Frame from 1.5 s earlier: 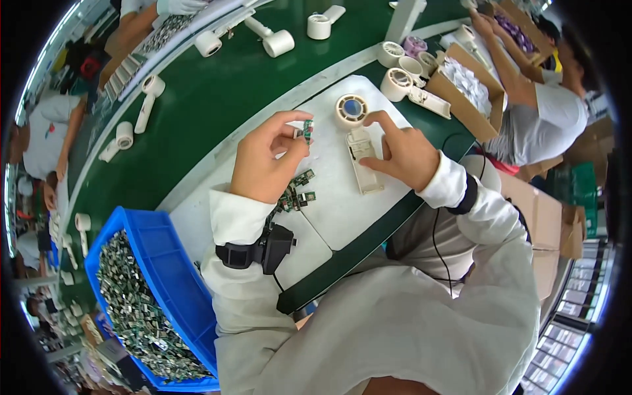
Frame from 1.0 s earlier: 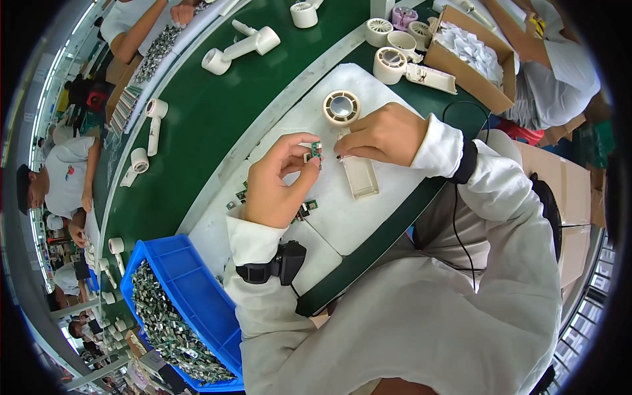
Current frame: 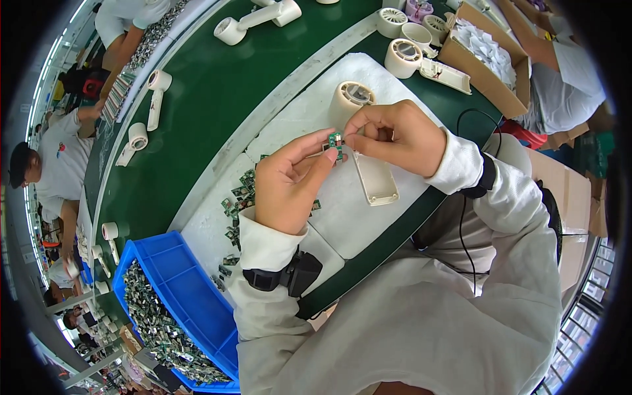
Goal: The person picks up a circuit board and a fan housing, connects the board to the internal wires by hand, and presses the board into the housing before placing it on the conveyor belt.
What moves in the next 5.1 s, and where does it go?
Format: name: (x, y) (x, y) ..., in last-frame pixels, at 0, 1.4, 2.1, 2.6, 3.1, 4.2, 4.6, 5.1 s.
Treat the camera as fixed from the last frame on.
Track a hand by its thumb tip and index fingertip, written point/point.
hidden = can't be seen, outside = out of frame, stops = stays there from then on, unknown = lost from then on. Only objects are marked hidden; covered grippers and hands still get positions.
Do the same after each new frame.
cream handheld fan housing: (365, 144) (368, 157) (367, 155) (354, 143) (363, 146) (363, 137) (360, 154) (304, 40)
small green circuit board: (336, 145) (342, 155) (344, 154) (328, 146) (336, 146) (347, 139) (345, 136) hidden
left hand: (331, 156)/(330, 133) (336, 161)/(341, 142) (338, 159)/(343, 143) (326, 149)/(325, 131) (335, 152)/(337, 133) (342, 159)/(341, 135) (340, 157)/(338, 129) (308, 179)/(298, 161)
right hand: (358, 145)/(354, 138) (354, 153)/(350, 147) (356, 152)/(352, 146) (364, 156)/(349, 152) (362, 150)/(354, 145) (362, 143)/(358, 137) (359, 144)/(358, 137) (311, 16)/(304, 18)

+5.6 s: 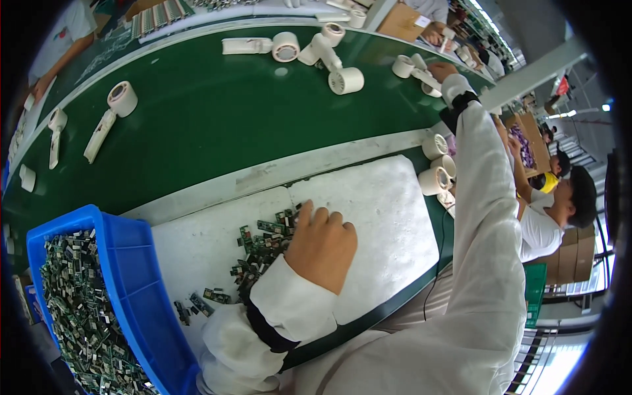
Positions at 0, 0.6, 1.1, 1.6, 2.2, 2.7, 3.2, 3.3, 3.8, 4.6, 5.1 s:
cream handheld fan housing: (415, 70) hidden hidden (474, 137) (407, 264) (429, 247) (406, 238) (401, 238) (399, 240) (411, 244) (424, 295)
small green circuit board: hidden hidden hidden (356, 203) (383, 245) (365, 273) (361, 280) (358, 269) (357, 233) (361, 235) (388, 242)
left hand: (335, 247)/(336, 240) (360, 232)/(356, 225) (351, 233)/(350, 222) (356, 216)/(348, 200) (387, 262)/(387, 250) (373, 286)/(373, 277) (361, 288)/(366, 277) (358, 283)/(361, 270) (358, 240)/(358, 223) (361, 242)/(360, 229) (389, 250)/(390, 239)
right hand: (422, 65)/(422, 65) (360, 44)/(362, 46) unknown

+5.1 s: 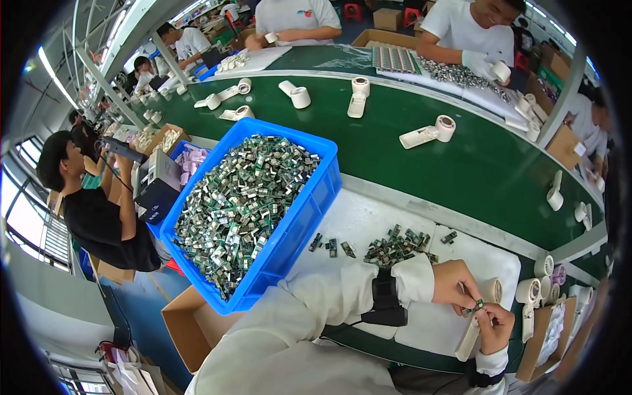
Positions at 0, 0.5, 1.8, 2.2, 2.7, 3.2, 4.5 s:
cream handheld fan housing: (477, 318) (503, 304) (504, 311) (504, 306) (508, 305) (501, 306) (499, 311)
small green circuit board: (474, 308) (462, 300) (461, 287) (463, 290) (463, 289) hidden (463, 292)
left hand: (472, 306)/(477, 304) (457, 304)/(464, 301) (460, 286)/(463, 280) stops
right hand: (477, 314)/(479, 310) (467, 307)/(469, 302) (476, 303)/(482, 293) (474, 300)/(479, 293) (473, 304)/(477, 297) (462, 308)/(466, 298) (471, 302)/(483, 290)

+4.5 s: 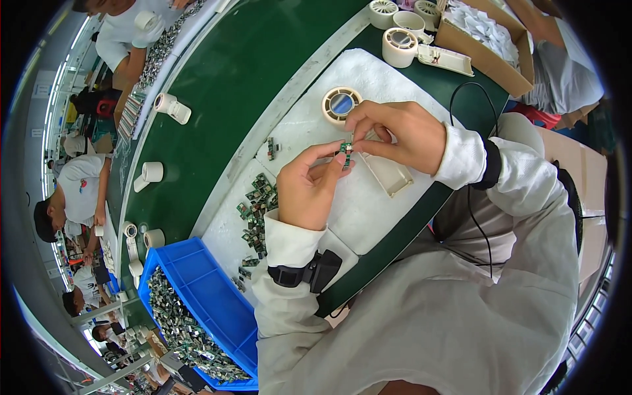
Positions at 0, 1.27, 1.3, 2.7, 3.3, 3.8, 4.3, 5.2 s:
cream handheld fan housing: (365, 144) (366, 144) (365, 144) (307, 2) stops
cream handheld fan housing: (172, 108) (172, 108) (172, 108) (172, 108) (192, 64) (174, 114) (355, 146) (360, 146)
small green circuit board: hidden hidden hidden (235, 175) (242, 159) hidden hidden (298, 140)
left hand: (343, 157)/(344, 145) (350, 160)/(350, 147) (347, 159)/(346, 145) (253, 204)/(238, 175) (255, 183)/(249, 168) (263, 169)/(268, 152) (319, 179)/(323, 167) (280, 143)/(286, 127)
right hand: (365, 146)/(356, 126) (369, 150)/(361, 141) (370, 151)/(362, 140) (216, 73)/(216, 45) (235, 54)/(232, 37) (271, 72)/(255, 48) (388, 159)/(367, 136) (352, 176)/(353, 155)

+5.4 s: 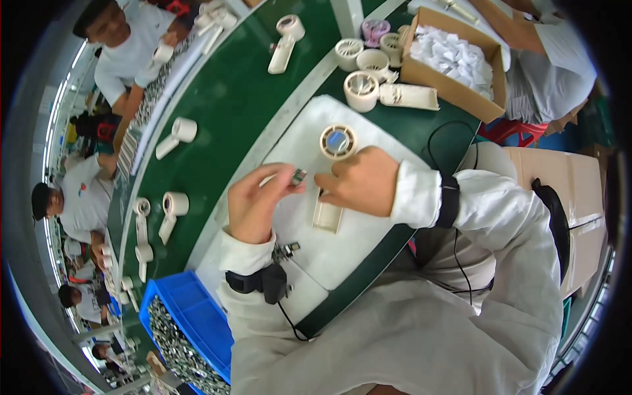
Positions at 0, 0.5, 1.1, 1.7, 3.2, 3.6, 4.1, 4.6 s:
cream handheld fan housing: (333, 178) (340, 182) (337, 186) (344, 201) (346, 198) (325, 210) stops
small green circuit board: (297, 177) (335, 228) (343, 221) (318, 198) (331, 194) (320, 196) (323, 199) (314, 195)
left hand: (282, 182)/(286, 165) (336, 238)/(344, 225) (345, 237)/(351, 219) (322, 208)/(316, 189) (316, 211)/(319, 201) (316, 200)/(318, 185) (315, 199)/(318, 187) (312, 205)/(313, 192)
right hand: (330, 201)/(330, 185) (344, 205)/(332, 198) (335, 195)/(330, 188) (332, 210)/(332, 201) (345, 191)/(343, 183) (345, 215)/(330, 211) (342, 220)/(327, 219) (325, 199)/(325, 192)

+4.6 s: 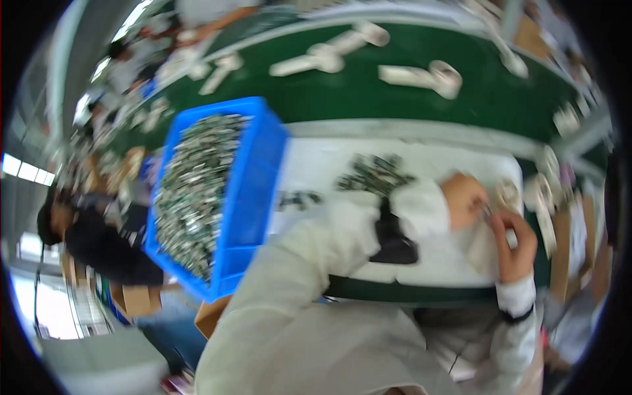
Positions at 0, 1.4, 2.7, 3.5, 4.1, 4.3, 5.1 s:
cream handheld fan housing: (494, 225) (487, 228) (484, 233) (527, 135) (495, 106) stops
small green circuit board: (487, 209) (467, 213) (481, 222) (530, 117) (488, 93) stops
cream handheld fan housing: (425, 78) (425, 78) (425, 78) (425, 78) (425, 78) (474, 76) (480, 230)
left hand: (476, 212)/(481, 205) (476, 211)/(479, 207) (483, 228)/(498, 216) (421, 216)/(425, 212) (452, 237)/(457, 237) (446, 245)/(455, 240) (445, 203)/(458, 201)
right hand: (497, 222)/(497, 217) (489, 229)/(491, 223) (493, 232)/(496, 230) (539, 127)/(535, 132) (501, 95)/(506, 76) (510, 95)/(522, 86) (498, 224)/(495, 192)

